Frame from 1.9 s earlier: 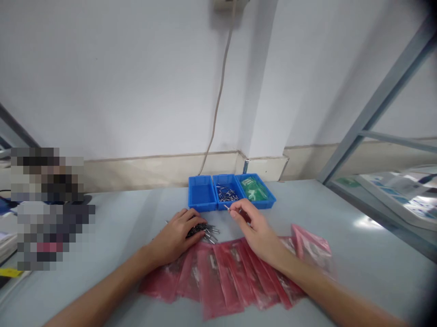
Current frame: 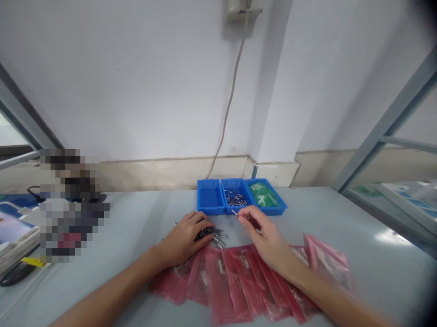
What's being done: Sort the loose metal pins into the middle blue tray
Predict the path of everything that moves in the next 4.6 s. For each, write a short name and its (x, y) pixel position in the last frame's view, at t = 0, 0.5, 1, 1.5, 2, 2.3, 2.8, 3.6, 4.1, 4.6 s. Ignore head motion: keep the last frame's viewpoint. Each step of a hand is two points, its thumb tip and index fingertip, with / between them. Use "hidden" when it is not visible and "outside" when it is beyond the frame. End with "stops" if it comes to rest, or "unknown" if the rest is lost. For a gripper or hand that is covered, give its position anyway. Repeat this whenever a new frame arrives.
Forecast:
small silver metal pin: (235, 213) (234, 214) (234, 214) (232, 217) (234, 211) (235, 201) hidden hidden hidden hidden
small silver metal pin: hidden hidden hidden hidden hidden hidden hidden (226, 232) (232, 223) (243, 214)
right hand: (241, 215)/(238, 221) (240, 216)/(238, 221) (240, 217)/(237, 222) (238, 219)/(238, 222) (238, 215)/(242, 225) (242, 205)/(238, 207) (224, 247)/(216, 244) (234, 232)/(227, 235) (237, 224)/(233, 226) (248, 213)/(240, 208)

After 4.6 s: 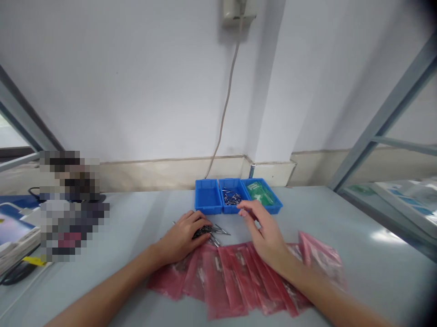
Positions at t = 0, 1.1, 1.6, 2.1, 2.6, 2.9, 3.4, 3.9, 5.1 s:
small silver metal pin: (239, 213) (238, 210) (240, 207) (237, 210) (232, 213) (230, 215) (231, 209) (228, 220) (230, 219)
right hand: (244, 212)/(236, 207) (242, 209)/(236, 210) (241, 208)/(239, 213) (242, 208)/(235, 213) (237, 214)/(233, 216) (235, 217)/(234, 220) (236, 212)/(231, 216) (231, 221)/(232, 223) (230, 220)/(237, 224)

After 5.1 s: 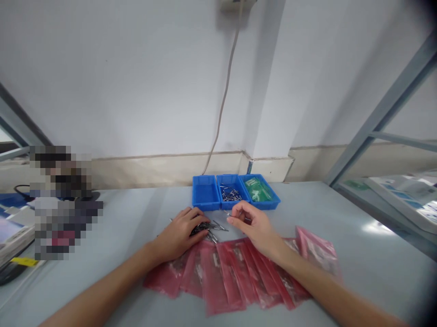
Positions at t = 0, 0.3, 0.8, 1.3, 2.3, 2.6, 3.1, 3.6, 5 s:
small silver metal pin: (228, 215) (228, 215) (225, 212) (233, 204) hidden hidden hidden hidden hidden
right hand: (228, 216)/(235, 220) (227, 216)/(233, 220) (230, 215)/(229, 217) (233, 203)/(234, 211) (223, 233)/(215, 231) (224, 231)/(217, 233) (224, 230)/(221, 235) (224, 232)/(224, 232) (229, 223)/(228, 231)

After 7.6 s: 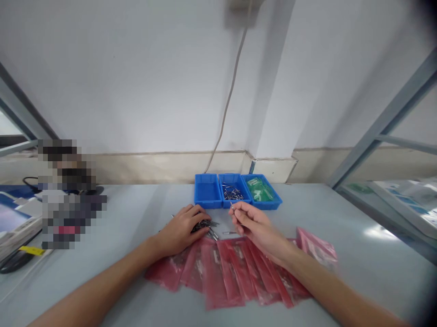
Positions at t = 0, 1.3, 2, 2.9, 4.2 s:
small silver metal pin: (231, 233) (227, 228) (226, 224) (228, 213) (227, 214)
right hand: (233, 208)/(230, 214) (232, 226)/(236, 232) (232, 222)/(234, 228) (233, 213)/(229, 216) (234, 214)/(232, 220)

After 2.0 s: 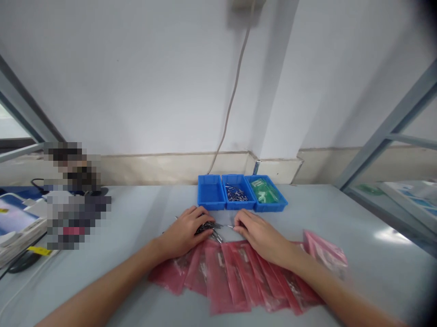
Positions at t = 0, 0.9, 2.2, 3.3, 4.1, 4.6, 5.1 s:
small silver metal pin: (231, 226) (233, 216) stops
right hand: (238, 225)/(239, 231) (239, 215)/(234, 218) (239, 216)/(237, 222) stops

